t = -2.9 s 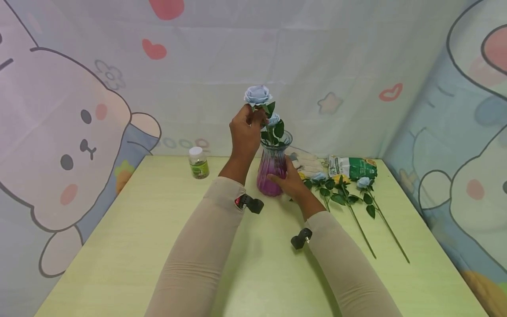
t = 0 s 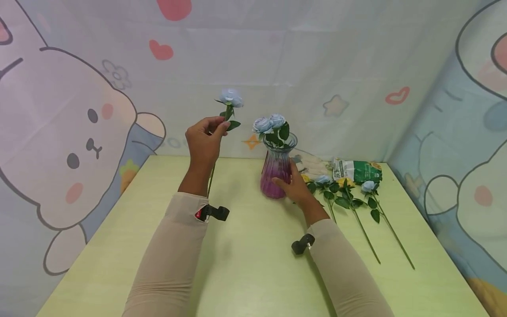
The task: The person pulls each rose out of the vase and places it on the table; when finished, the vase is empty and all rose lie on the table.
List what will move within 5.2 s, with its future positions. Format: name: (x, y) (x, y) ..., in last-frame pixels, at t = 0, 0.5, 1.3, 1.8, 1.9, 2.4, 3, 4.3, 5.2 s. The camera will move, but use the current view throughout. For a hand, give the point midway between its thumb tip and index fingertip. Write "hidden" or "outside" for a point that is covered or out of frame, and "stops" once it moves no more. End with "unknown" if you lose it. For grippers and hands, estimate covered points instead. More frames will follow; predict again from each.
light blue rose: (231, 99) (226, 124) (231, 152) (228, 162) (228, 164) (226, 170) (224, 173) (223, 175) (220, 173)
left hand: (227, 123) (225, 143) (229, 167) (226, 175) (225, 176) (224, 181) (223, 183) (222, 178) (254, 148)
right hand: (279, 166) (279, 167) (278, 167) (278, 168) (278, 168) (274, 173) stops

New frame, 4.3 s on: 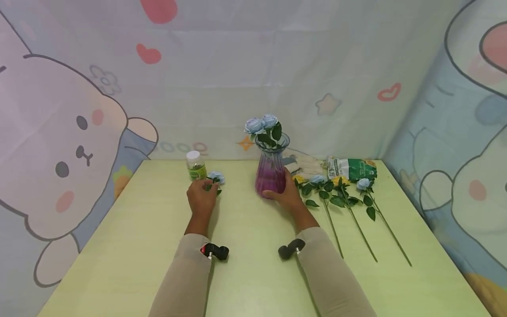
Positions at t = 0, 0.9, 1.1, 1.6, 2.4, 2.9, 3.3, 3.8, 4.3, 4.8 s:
light blue rose: (253, 127) (253, 127) (253, 127) (253, 127) (255, 126) (252, 118) (252, 116) (253, 119) (254, 114) (252, 111)
left hand: (217, 181) (247, 149) (250, 146) (257, 138) (260, 137) (256, 129) (256, 128) (259, 134) (258, 128) (258, 127)

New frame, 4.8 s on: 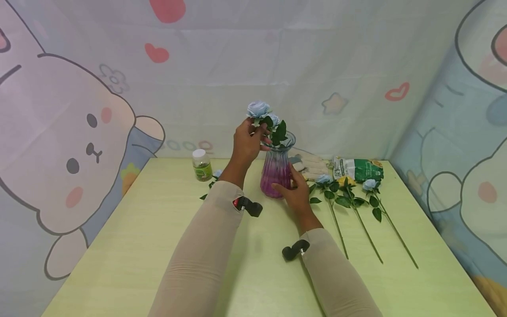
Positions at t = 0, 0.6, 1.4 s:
light blue rose: (258, 110) (258, 107) (237, 83)
left hand: (264, 126) (268, 131) (251, 110)

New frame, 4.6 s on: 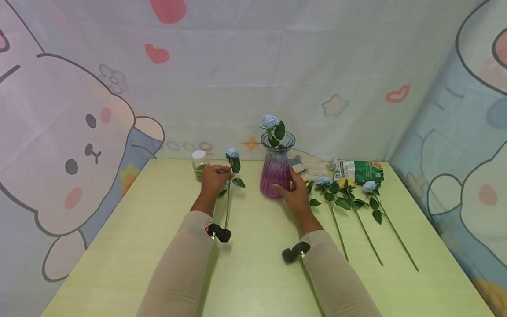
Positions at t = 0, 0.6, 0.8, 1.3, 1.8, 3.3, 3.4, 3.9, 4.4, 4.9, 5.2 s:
light blue rose: (232, 153) (235, 165) (235, 169) (236, 170) (237, 174) (237, 180) hidden hidden hidden hidden hidden
left hand: (232, 171) (233, 180) (232, 183) (233, 185) (231, 188) (248, 151) (252, 148) (264, 137) (267, 136) stops

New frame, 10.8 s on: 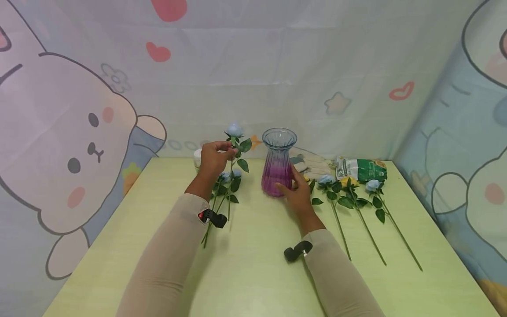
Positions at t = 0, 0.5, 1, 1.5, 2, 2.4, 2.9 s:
light blue rose: (234, 131) (247, 153) (249, 167) (252, 174) stops
left hand: (235, 147) (244, 167) (245, 177) (246, 183) stops

